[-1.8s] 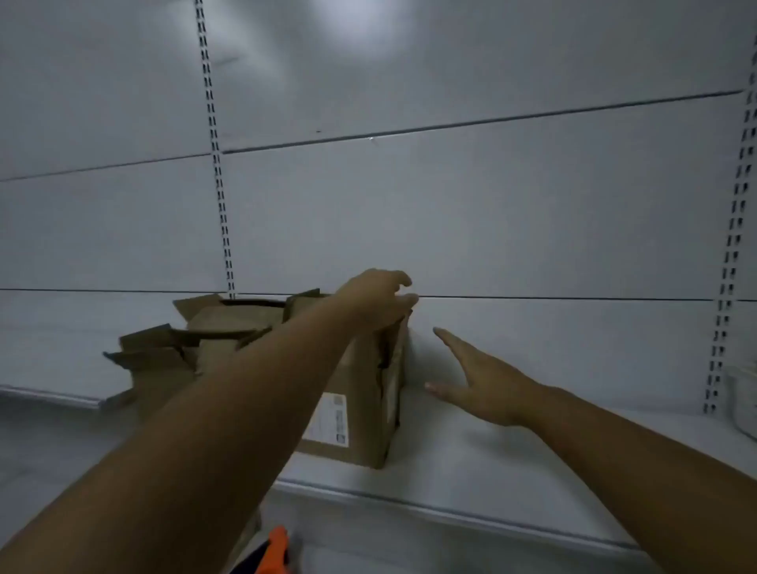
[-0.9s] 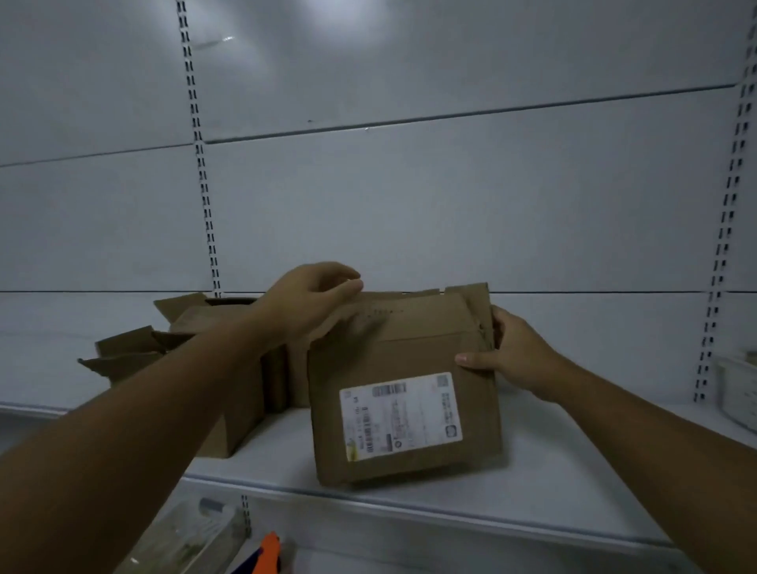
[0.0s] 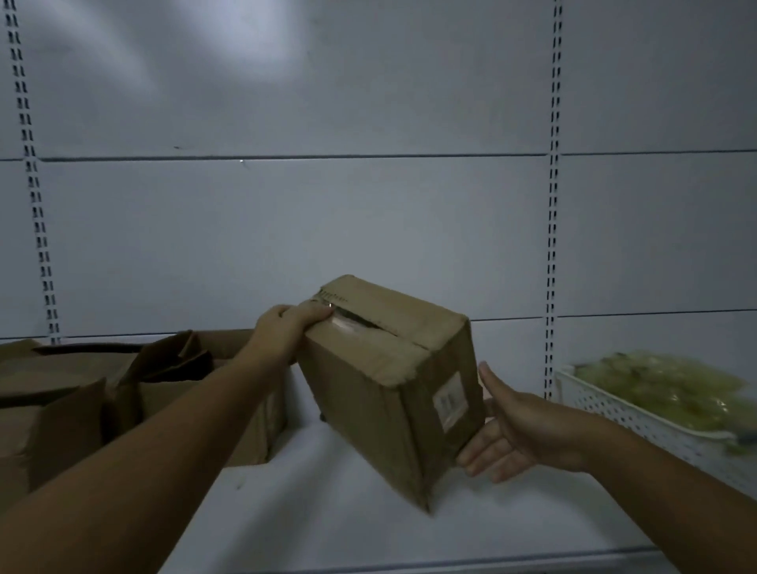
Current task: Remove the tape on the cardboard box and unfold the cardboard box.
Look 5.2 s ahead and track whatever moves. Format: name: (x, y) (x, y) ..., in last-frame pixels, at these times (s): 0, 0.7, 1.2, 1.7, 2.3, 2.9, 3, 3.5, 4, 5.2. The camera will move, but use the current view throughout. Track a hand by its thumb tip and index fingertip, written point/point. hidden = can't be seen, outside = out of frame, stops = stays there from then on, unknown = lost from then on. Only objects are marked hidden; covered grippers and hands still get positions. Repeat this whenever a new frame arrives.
cardboard box with large white shipping label: (390, 379) (401, 456) (394, 465) (395, 466) (399, 462) (401, 463) (401, 464) (398, 466) (401, 462) (400, 470)
strip of clear packing tape: (367, 331) (397, 373) (373, 390) (375, 393) (378, 389) (380, 390) (380, 391) (379, 390) (381, 390) (372, 381)
left hand: (332, 305)/(317, 312) (352, 324)/(353, 323) (374, 504)/(362, 399) (394, 474)/(376, 406) (403, 461)/(398, 446) (398, 462)/(394, 451) (398, 467)/(391, 449) (396, 454)/(393, 448) (407, 459)/(399, 437) (414, 463)/(419, 418)
right hand: (476, 363)/(450, 427) (446, 488)/(431, 383) (419, 475)/(400, 390) (409, 478)/(409, 408) (413, 486)/(407, 407) (417, 483)/(412, 401) (419, 483)/(413, 403) (420, 482)/(411, 405) (421, 480)/(410, 405) (405, 454)/(409, 408)

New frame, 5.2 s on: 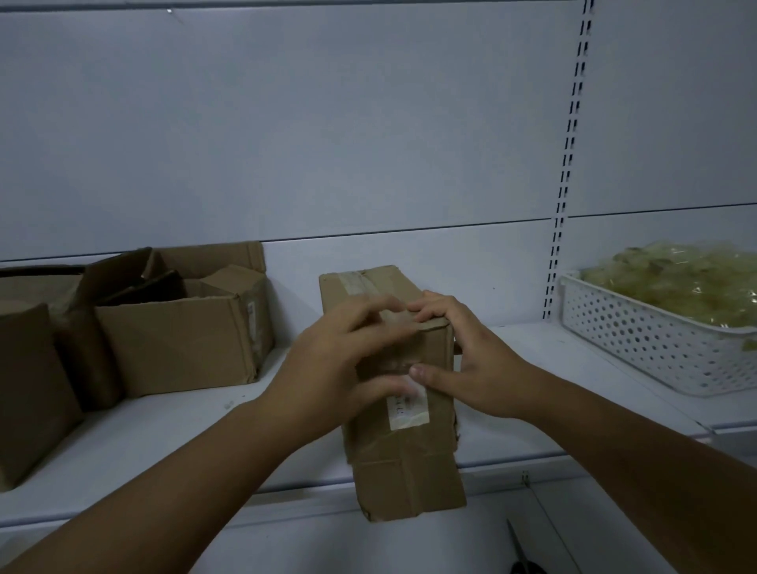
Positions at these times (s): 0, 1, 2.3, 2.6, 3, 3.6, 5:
cardboard box with large white shipping label: (400, 385) (403, 381) (399, 385) (404, 383) (423, 379) (449, 372) (403, 341)
strip of clear packing tape: (364, 290) (360, 272) (387, 289) (356, 276) (317, 259) (300, 345) (456, 214)
left hand: (417, 378)/(421, 329) (355, 248)/(357, 263) (360, 232)/(364, 238) (429, 276)/(430, 304) (288, 222)/(302, 231) (316, 327)/(326, 339) (482, 215)/(478, 186)
right hand: (405, 368)/(409, 320) (430, 374)/(422, 321) (466, 315)/(430, 304) (438, 308)/(420, 297) (429, 336)/(425, 293) (337, 316)/(328, 296) (529, 244)/(528, 228)

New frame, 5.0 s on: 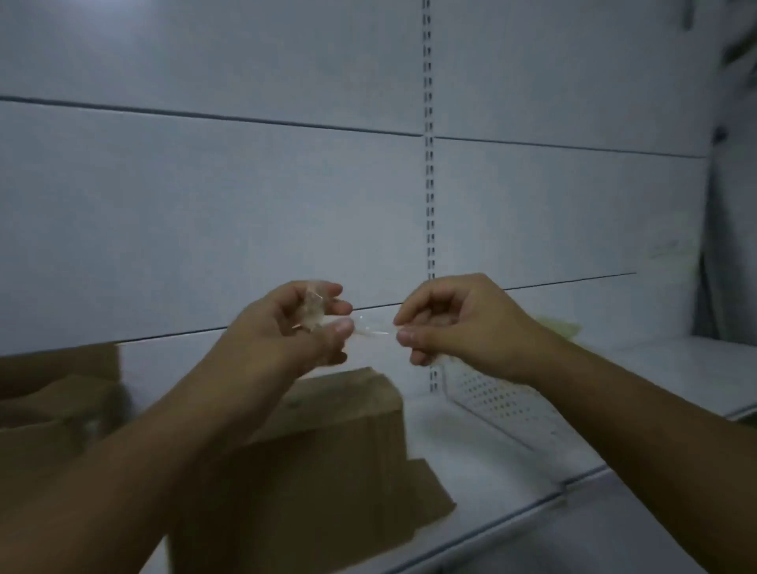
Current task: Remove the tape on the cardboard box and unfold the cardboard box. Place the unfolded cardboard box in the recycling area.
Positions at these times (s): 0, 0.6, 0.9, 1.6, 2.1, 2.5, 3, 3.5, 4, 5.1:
cardboard box with large white shipping label: (302, 473) (302, 473) (302, 473) (302, 473) (313, 473) (320, 387) (344, 478) (351, 489) (335, 489) outside
left hand: (349, 322)/(349, 292) (538, 321)/(523, 310) (547, 328)/(527, 336) (484, 250)/(496, 251) (293, 454)/(322, 403) (289, 492)/(311, 447) outside/(345, 498) (232, 528)/(240, 487) (241, 516)/(217, 461) outside
right hand: (399, 339)/(395, 326) (554, 325)/(533, 319) (553, 349)/(537, 356) (572, 300)/(559, 296) (364, 372)/(350, 370) (361, 309)/(375, 318) (337, 414)/(352, 424) (322, 524)/(301, 520) (389, 451)/(421, 421) outside

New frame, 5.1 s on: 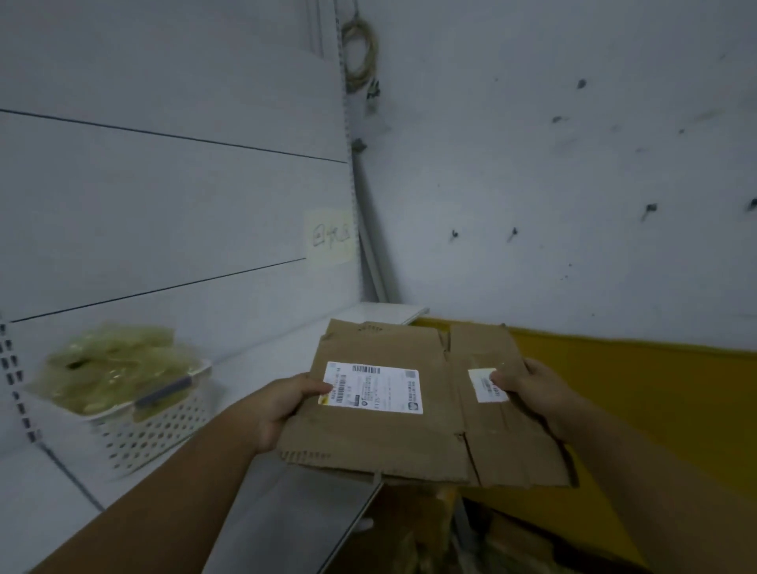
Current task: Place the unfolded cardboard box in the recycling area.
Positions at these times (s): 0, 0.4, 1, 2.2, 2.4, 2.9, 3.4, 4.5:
cardboard box with large white shipping label: (426, 402) (440, 368) (461, 324) (404, 304) (402, 303) (401, 310) (401, 309) hidden
left hand: (332, 389)/(343, 388) (371, 354)/(378, 354) (395, 307)/(408, 313) (368, 298)/(369, 295) (370, 296)/(368, 297) (396, 303)/(379, 303) (390, 308)/(375, 307) outside
right hand: (490, 372)/(494, 369) (493, 343)/(502, 343) (504, 311)/(507, 313) (417, 279)/(414, 289) (403, 286)/(406, 290) (396, 296)/(393, 296) (394, 302)/(384, 303) outside

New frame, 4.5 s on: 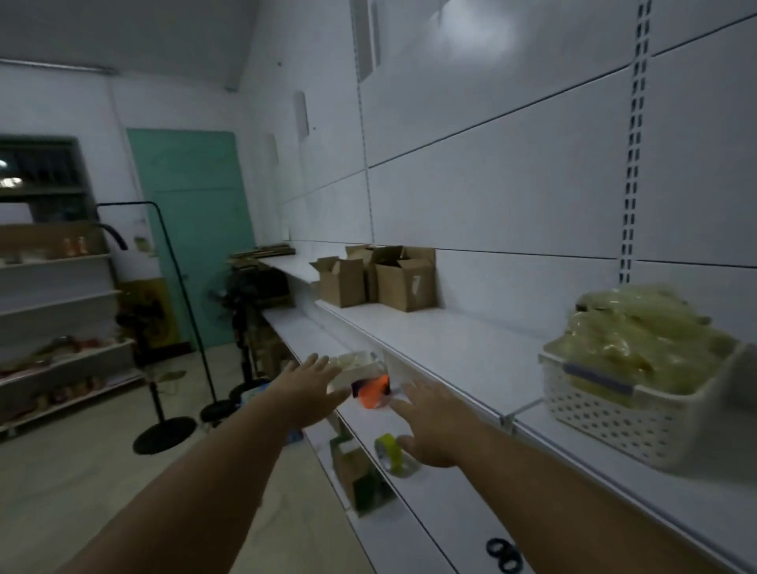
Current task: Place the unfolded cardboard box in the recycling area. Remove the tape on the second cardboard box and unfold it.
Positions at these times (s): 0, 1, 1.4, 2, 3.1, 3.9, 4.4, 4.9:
small cardboard box with narrow barcode sticker: (407, 282) (407, 282) (407, 282) (402, 284) (406, 297) (400, 304) stops
left hand: (348, 388)/(344, 362) (328, 305)/(330, 293) (358, 294)/(361, 286) (371, 295)/(375, 298) (356, 269)/(378, 264) (375, 306)/(380, 272) stops
right hand: (391, 432)/(385, 394) (352, 332)/(361, 317) (387, 293)/(401, 291) (388, 282)/(400, 274) (416, 291)/(409, 298) (379, 280)/(390, 274) (378, 289)/(388, 279) (375, 291)/(390, 279)

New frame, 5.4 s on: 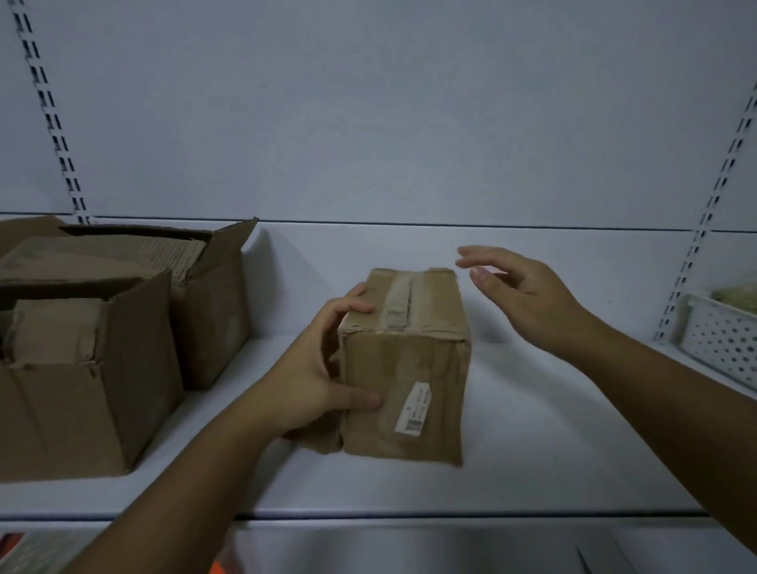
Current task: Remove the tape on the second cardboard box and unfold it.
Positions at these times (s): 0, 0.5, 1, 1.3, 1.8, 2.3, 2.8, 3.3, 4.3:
small cardboard box with narrow barcode sticker: (405, 367) (420, 360) (414, 366) (433, 367) (473, 363) (465, 361) (455, 370) stops
left hand: (386, 408)/(382, 310) (296, 279)/(333, 257) (389, 304)/(423, 286) (443, 284)/(457, 288) (502, 313)/(457, 319) (473, 277)/(450, 307) (442, 388)/(399, 326) (443, 423)/(424, 353) (403, 359)/(411, 357)
right hand: (469, 268)/(450, 263) (474, 284)/(476, 295) (476, 301)/(456, 283) (455, 326)/(451, 291) (471, 328)/(467, 327) (463, 319)/(448, 320) (460, 319)/(450, 323) (452, 320)/(443, 319) (450, 324)/(435, 332)

